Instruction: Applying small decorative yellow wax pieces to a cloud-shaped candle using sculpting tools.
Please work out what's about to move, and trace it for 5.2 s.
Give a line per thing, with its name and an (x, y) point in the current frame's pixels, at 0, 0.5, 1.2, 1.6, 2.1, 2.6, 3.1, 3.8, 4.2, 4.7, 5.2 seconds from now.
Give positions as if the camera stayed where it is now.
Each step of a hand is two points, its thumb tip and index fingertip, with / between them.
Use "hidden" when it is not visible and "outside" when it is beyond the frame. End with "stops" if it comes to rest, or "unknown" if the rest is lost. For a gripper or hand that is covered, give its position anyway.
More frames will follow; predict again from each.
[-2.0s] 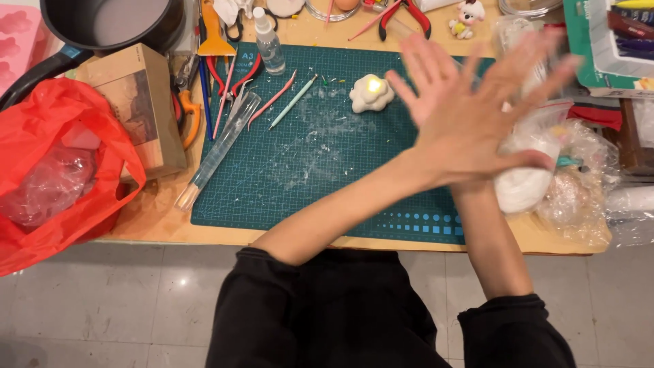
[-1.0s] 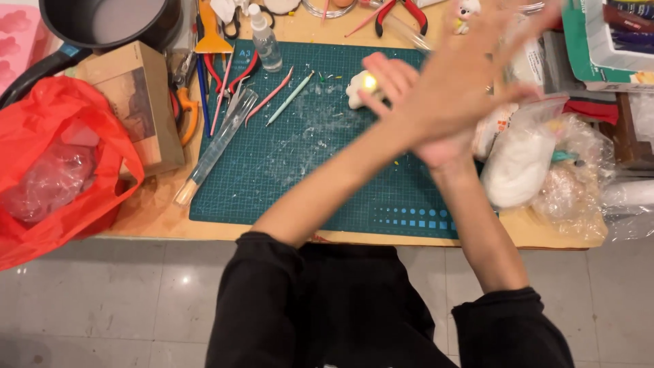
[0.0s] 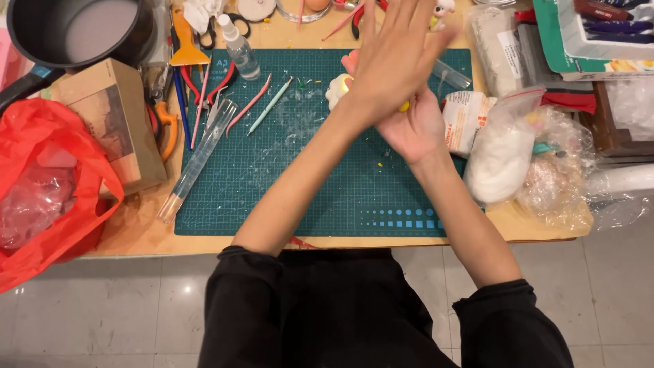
left hand: (458, 54)/outside (517, 166)/(537, 68) (458, 88)/(457, 13) (458, 90)/(456, 15) (473, 141)/(477, 50) (487, 96)/(481, 16) (494, 124)/(493, 34) (513, 86)/(495, 0) (502, 83)/(485, 1) (510, 145)/(514, 53) (487, 67)/outside
right hand: (413, 62)/(369, 45) (452, 54)/(380, 44) (470, 62)/(407, 32) (470, 66)/(439, 16) (471, 71)/(395, 45) (470, 62)/(396, 41) (512, 65)/(436, 19) (495, 68)/(431, 28) (491, 69)/(424, 31) (499, 65)/(441, 23) (495, 66)/(468, 42)

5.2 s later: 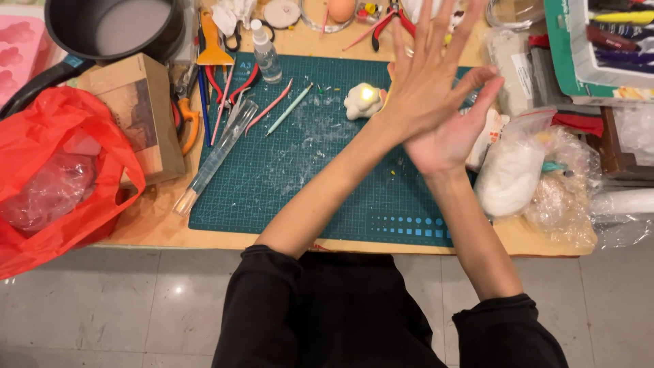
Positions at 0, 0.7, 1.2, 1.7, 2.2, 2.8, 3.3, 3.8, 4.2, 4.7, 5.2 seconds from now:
small yellow wax piece: hidden hidden (452, 110) hidden hidden (448, 115) (400, 87) (406, 86) (401, 93) (394, 104) (398, 94)
left hand: (500, 84)/(486, 12) (511, 87)/(498, 12) (445, 108)/(447, 94) (481, 35)/outside (511, 93)/(484, 28) (443, 127)/(443, 109) (391, 87)/(394, 81) (391, 93)/(394, 79) (386, 92)/(391, 89) (384, 98)/(387, 100) (383, 87)/(388, 88)
right hand: (507, 84)/(483, 60) (509, 92)/(449, 45) (517, 77)/(444, 35) (494, 97)/(417, 49) (515, 81)/(457, 32) (522, 71)/(455, 26) (414, 88)/(407, 78) (424, 86)/(414, 81) (416, 91)/(405, 89) (404, 107)/(399, 104) (399, 100)/(408, 95)

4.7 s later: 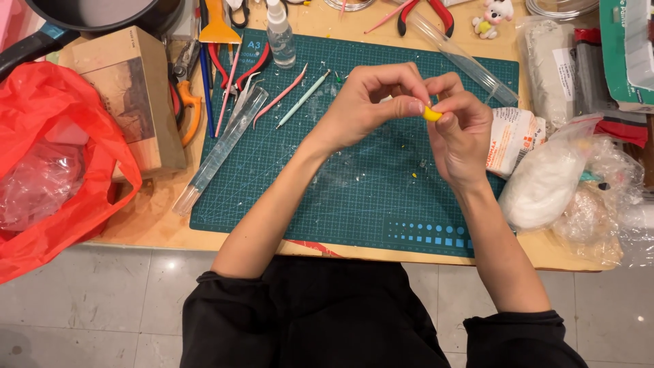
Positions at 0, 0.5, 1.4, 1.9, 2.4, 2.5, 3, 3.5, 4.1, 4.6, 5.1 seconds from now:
small yellow wax piece: (432, 114) (437, 103) (428, 95) (420, 90) (424, 95) (422, 97) (420, 99) (423, 97) (423, 112) (423, 97) (421, 93)
left hand: (422, 108)/(424, 108) (421, 94)/(426, 94) (420, 90)/(423, 90) (415, 95)/(410, 93) (416, 89)/(419, 86) (417, 89)/(416, 89) (413, 92)/(416, 90) (412, 89)/(417, 83) (418, 108)/(425, 105) (414, 86)/(420, 84) (413, 87)/(415, 85)
right hand: (445, 121)/(436, 114) (436, 108)/(446, 103) (440, 99)/(440, 85) (425, 98)/(423, 88) (438, 92)/(421, 98) (436, 94)/(420, 98) (434, 96)/(420, 99) (435, 96)/(424, 93) (432, 112)/(419, 111) (431, 97)/(429, 90) (428, 94)/(422, 90)

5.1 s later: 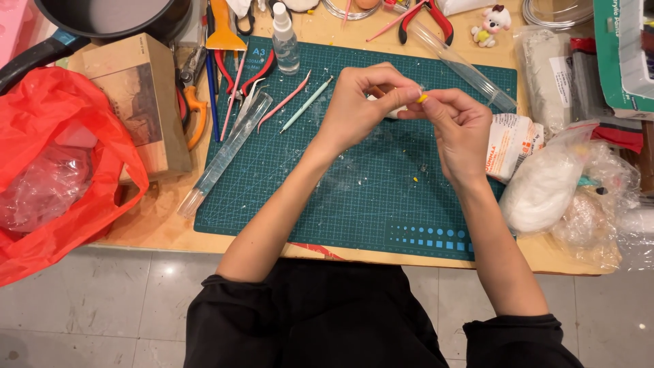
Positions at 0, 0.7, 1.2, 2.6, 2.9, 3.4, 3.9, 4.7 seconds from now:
pink curved sculpting tool: (287, 100) (287, 100) (287, 100) (371, 79) (377, 93) (382, 110) (388, 114) (379, 100)
left hand: (415, 93)/(417, 91) (416, 92)/(419, 88) (414, 94)/(415, 95) (390, 86)/(388, 80) (394, 98)/(394, 95) (395, 107)/(394, 103) (404, 112)/(399, 105) (393, 106)/(392, 102)
right hand: (429, 100)/(423, 96) (434, 97)/(424, 91) (431, 100)/(422, 96) (441, 111)/(425, 106) (437, 109)/(423, 98) (433, 109)/(423, 96) (432, 110)/(423, 96) (428, 112)/(417, 102)

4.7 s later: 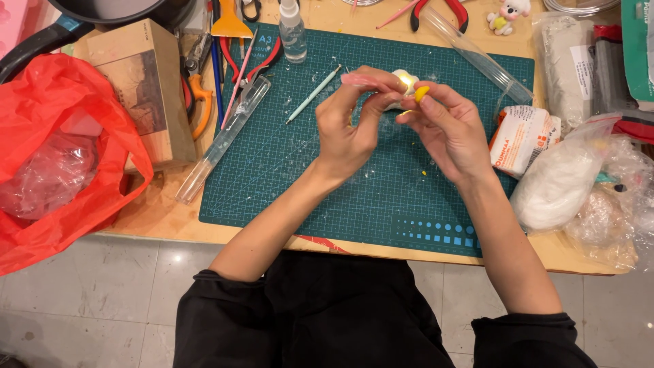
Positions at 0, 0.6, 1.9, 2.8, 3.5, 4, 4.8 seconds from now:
small yellow wax piece: (421, 93) (421, 92) (417, 99) (436, 92) (413, 105) (426, 97) (427, 95)
pink curved sculpting tool: (375, 85) (385, 101) (382, 68) (381, 106) (371, 73) (377, 90) (392, 126)
left hand: (391, 92)/(390, 87) (398, 101)/(399, 95) (400, 86)/(391, 82) (406, 102)/(415, 89) (399, 84)/(393, 87) (401, 92)/(407, 87) (413, 116)/(419, 104)
right hand: (429, 99)/(418, 89) (428, 101)/(418, 89) (422, 103)/(409, 93) (447, 96)/(433, 88) (423, 109)/(407, 96) (436, 100)/(420, 90) (435, 97)/(420, 89)

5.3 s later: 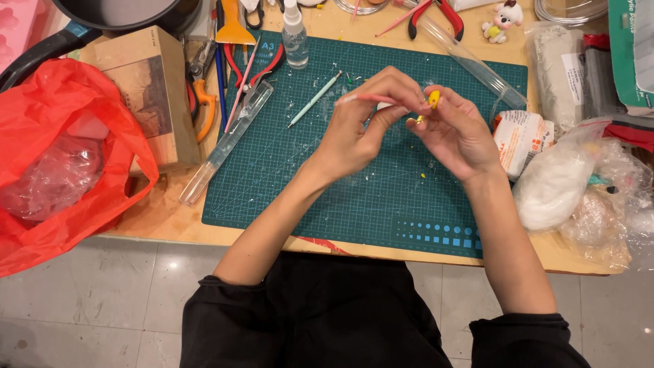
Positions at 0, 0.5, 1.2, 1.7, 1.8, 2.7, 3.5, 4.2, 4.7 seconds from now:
small yellow wax piece: (434, 98) (426, 105) (430, 101) (425, 103) (424, 102) (430, 105) (434, 109) (449, 92) (450, 90)
pink curved sculpting tool: (379, 98) (382, 81) (398, 132) (392, 98) (396, 115) (391, 130) (376, 83) (297, 86) (271, 108)
mint green ball-tip stylus: (315, 98) (315, 98) (315, 98) (315, 98) (315, 98) (315, 98) (315, 98) (315, 98) (326, 81)
left hand: (399, 108)/(417, 108) (396, 94)/(409, 96) (420, 121)/(416, 106) (414, 108)/(408, 102) (411, 113)/(412, 105) (413, 122)/(421, 112) (398, 100)/(401, 93) (278, 95)/(282, 87) (312, 87)/(313, 76)
right hand: (444, 101)/(429, 91) (435, 106)/(420, 98) (437, 104)/(427, 93) (432, 107)/(419, 98) (433, 107)/(419, 98) (439, 106)/(420, 99) (446, 111)/(427, 101) (458, 99)/(443, 79) (460, 94)/(450, 83)

